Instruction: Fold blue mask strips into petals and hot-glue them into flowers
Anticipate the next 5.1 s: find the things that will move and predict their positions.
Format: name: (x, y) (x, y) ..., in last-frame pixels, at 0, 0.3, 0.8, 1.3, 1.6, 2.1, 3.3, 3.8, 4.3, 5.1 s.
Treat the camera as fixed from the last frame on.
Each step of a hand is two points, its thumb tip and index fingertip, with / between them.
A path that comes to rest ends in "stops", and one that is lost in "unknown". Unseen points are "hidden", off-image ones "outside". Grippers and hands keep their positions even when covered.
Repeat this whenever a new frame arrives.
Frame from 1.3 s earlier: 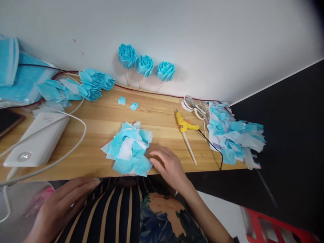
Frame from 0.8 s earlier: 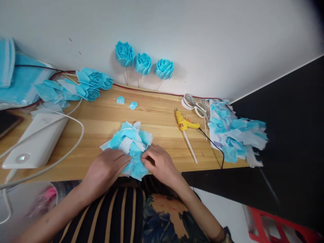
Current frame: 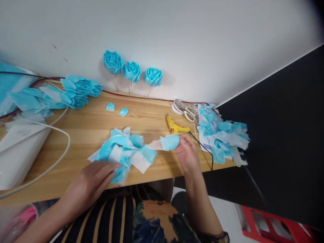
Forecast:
small blue-and-white mask square: (170, 142) (167, 140) (151, 129) (151, 132) (159, 128) (154, 119) (160, 108) (149, 114) (144, 124) (145, 125)
left hand: (111, 175)/(119, 166) (141, 154)/(144, 139) (151, 131)/(149, 134) (149, 141)/(150, 125) (141, 141)/(149, 123) (148, 121)/(146, 108) (125, 100)/(126, 96) (114, 112)/(117, 110) (117, 119)/(121, 119) (108, 115)/(111, 114)
right hand: (180, 138)/(179, 141) (175, 132)/(175, 136) (166, 133)/(161, 126) (158, 132)/(154, 133) (168, 125)/(165, 127) (163, 113)/(162, 119) (164, 107)/(163, 113) (155, 111)/(153, 113) (149, 119)/(148, 120) (185, 129)/(172, 118)

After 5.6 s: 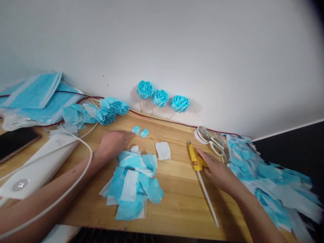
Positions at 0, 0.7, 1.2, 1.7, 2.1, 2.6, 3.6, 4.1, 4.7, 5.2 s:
left hand: (129, 137)/(134, 135) (128, 133)/(130, 134) (128, 133)/(129, 136) (128, 134)/(129, 138) (128, 134)/(130, 137) (128, 134)/(130, 137) (128, 134)/(130, 136) (128, 135)/(130, 136) (139, 142)/(142, 141) (146, 154)/(151, 154)
right hand: (207, 166)/(196, 148) (208, 166)/(196, 150) (211, 163)/(200, 148) (202, 163)/(194, 151) (205, 164)/(197, 152) (209, 166)/(196, 151) (208, 166)/(195, 150) (208, 165)/(197, 148) (162, 178)/(162, 180) (150, 185)/(147, 178)

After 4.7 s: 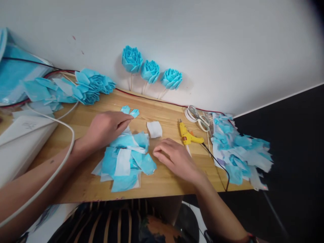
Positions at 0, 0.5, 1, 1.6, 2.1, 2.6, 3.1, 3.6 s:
small pile of cut mask pieces: (125, 161) (125, 161) (119, 165) (122, 165) (128, 154) (130, 157) (128, 157) (128, 160)
left hand: (129, 121)/(133, 120) (138, 132)/(143, 132) (133, 123)/(140, 120) (137, 128)/(143, 123) (126, 167)/(130, 174) (114, 176)/(121, 179) (112, 176)/(122, 174) (108, 176)/(119, 172)
right hand: (154, 152)/(155, 155) (144, 159)/(140, 153) (121, 151)/(122, 153) (127, 168)/(128, 168) (124, 168)/(128, 168) (126, 164)/(130, 165) (133, 160)/(132, 165) (124, 161)/(120, 160)

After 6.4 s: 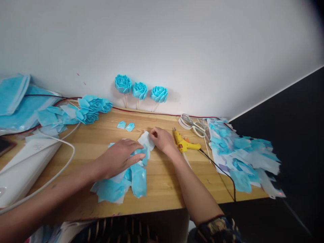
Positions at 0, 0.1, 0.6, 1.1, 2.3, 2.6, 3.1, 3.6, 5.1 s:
small blue-and-white mask square: (146, 140) (149, 133) (146, 130) (139, 131) (141, 131) stops
left hand: (145, 155)/(146, 152) (145, 155)/(144, 156) (145, 130)/(144, 120) (138, 131)/(138, 130) (140, 127)/(137, 125) (136, 123)/(138, 126) (136, 125)/(138, 128) (135, 125)/(134, 129) (136, 124)/(136, 130)
right hand: (152, 133)/(152, 136) (154, 129)/(154, 131) (154, 127)/(153, 129) (155, 129)/(151, 122) (148, 133)/(151, 140) (148, 133)/(150, 140) (148, 134)/(149, 140) (146, 134)/(147, 140) (150, 129)/(148, 131)

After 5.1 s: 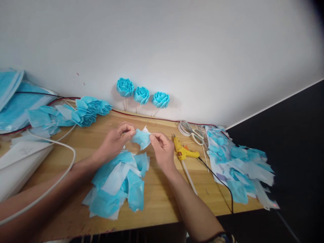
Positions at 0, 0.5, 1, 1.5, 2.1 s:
left hand: (136, 131)/(136, 136) (139, 135)/(136, 139) (136, 132)/(133, 137) (137, 132)/(134, 137) (144, 143)/(144, 127)
right hand: (150, 136)/(147, 138) (152, 135)/(148, 138) (159, 130)/(146, 128) (150, 135)/(150, 138) (153, 133)/(144, 131)

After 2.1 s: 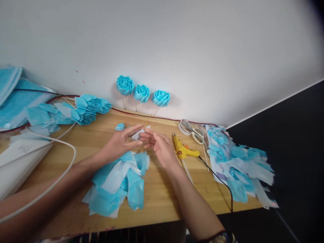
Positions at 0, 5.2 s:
small blue-and-white mask square: (140, 134) (148, 143)
large blue rose on a stick: (125, 85) (114, 90)
wide blue rose on a stick: (161, 98) (152, 100)
left hand: (144, 141)/(144, 125) (128, 97)/(126, 96)
right hand: (153, 131)/(144, 130) (152, 110)/(153, 110)

